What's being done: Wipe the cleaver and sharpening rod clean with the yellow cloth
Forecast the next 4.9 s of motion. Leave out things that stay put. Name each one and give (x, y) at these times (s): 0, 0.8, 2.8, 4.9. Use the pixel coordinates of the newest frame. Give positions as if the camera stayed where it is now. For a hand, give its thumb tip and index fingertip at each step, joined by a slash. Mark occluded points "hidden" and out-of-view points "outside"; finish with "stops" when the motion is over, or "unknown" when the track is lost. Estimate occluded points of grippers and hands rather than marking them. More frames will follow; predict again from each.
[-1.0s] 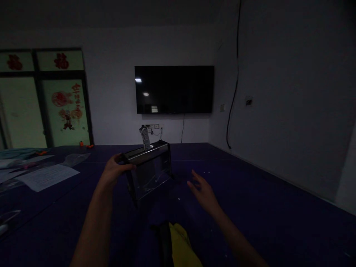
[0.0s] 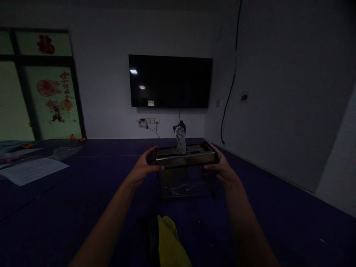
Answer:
black knife rack: (186, 171) (230, 168) (233, 173) (231, 171)
steel cleaver: (182, 154) (223, 146) (228, 151) (225, 151)
left hand: (165, 168)/(159, 147) (156, 160)/(152, 153) (146, 146)/(149, 152) (151, 149)/(152, 156)
right hand: (204, 166)/(206, 141) (236, 159)/(261, 149) (235, 162)/(268, 157) unknown

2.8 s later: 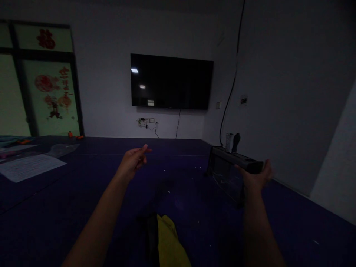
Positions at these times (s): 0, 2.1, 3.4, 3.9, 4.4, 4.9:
yellow and grey cloth: (166, 242) hidden (249, 211) stops

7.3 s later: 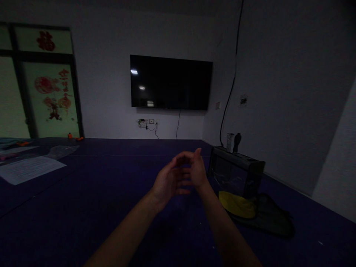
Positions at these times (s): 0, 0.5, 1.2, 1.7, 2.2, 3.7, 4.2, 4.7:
black knife rack: (235, 173) (235, 173) (235, 173) (235, 173) (235, 173) (238, 173) (232, 167) (225, 160)
steel cleaver: (229, 153) (229, 153) (229, 153) (229, 153) (229, 153) (235, 153) (230, 148) (224, 141)
left hand: (176, 158)/(191, 172) (196, 177)/(190, 188) (188, 170)/(187, 185) (179, 187)/(182, 193) (172, 214)/(168, 219) (172, 215)/(168, 223) (171, 215)/(167, 223) (171, 211)/(169, 217)
right hand: (200, 149)/(177, 163) (194, 145)/(177, 144) (195, 146)/(177, 145) (219, 136)/(208, 142) (245, 157)/(275, 156) (240, 160)/(259, 159) unknown

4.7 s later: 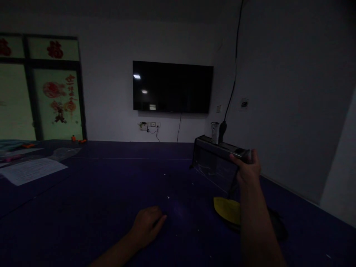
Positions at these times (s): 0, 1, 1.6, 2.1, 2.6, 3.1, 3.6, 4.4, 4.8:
black knife rack: (220, 164) (157, 177) (152, 176) (123, 168) (109, 173) (107, 174) (106, 173) (109, 172) (110, 173)
yellow and grey cloth: (239, 214) (239, 214) (239, 214) (239, 214) (239, 214) (239, 214) (239, 214) (254, 222) (195, 203)
steel cleaver: (214, 145) (154, 155) (151, 154) (124, 148) (110, 154) (106, 155) (106, 154) (109, 154) (111, 154)
left hand: (164, 217)/(162, 222) (142, 161)/(137, 143) (141, 158)/(134, 141) (117, 152)/(101, 143) (103, 158)/(86, 151) (100, 159)/(83, 153) (101, 159)/(82, 154) (105, 158)/(83, 152) (106, 158)/(85, 153)
right hand: (229, 156)/(252, 148) (177, 160)/(184, 144) (175, 160)/(184, 145) (186, 152)/(183, 149) (185, 152)/(181, 150) (187, 151)/(181, 150) (191, 151)/(185, 149) (220, 216)/(220, 212) (202, 170)/(199, 176)

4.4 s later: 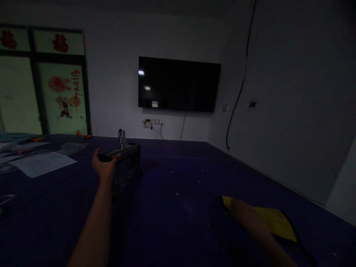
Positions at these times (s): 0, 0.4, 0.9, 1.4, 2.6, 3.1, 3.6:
yellow and grey cloth: (267, 220) (216, 200) (166, 235) (170, 235) (179, 238) stops
steel cleaver: (123, 151) (125, 151) (125, 150) (125, 151) (125, 144) (126, 143) (121, 127)
left hand: (120, 154)/(98, 148) (120, 155)/(100, 149) (120, 155)/(100, 149) (116, 148)/(98, 143) (126, 138)/(122, 138) (127, 130)/(122, 134) (124, 96)/(118, 101)
right hand: (231, 213)/(230, 210) (218, 170)/(214, 175) (178, 201)/(179, 206) (179, 202)/(181, 214) (176, 206)/(182, 220) stops

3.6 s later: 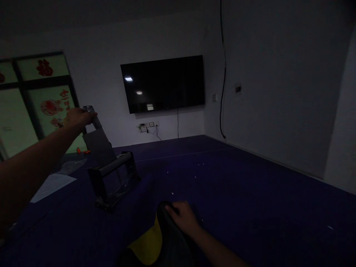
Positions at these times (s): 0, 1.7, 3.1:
yellow and grey cloth: (158, 240) (161, 236) (185, 220)
steel cleaver: (98, 141) (165, 177) (157, 188)
left hand: (97, 110)/(92, 116) (148, 195)/(149, 188) (158, 228)/(158, 212)
right hand: (166, 206)/(173, 220) (169, 202)/(162, 205) (194, 183)/(193, 193)

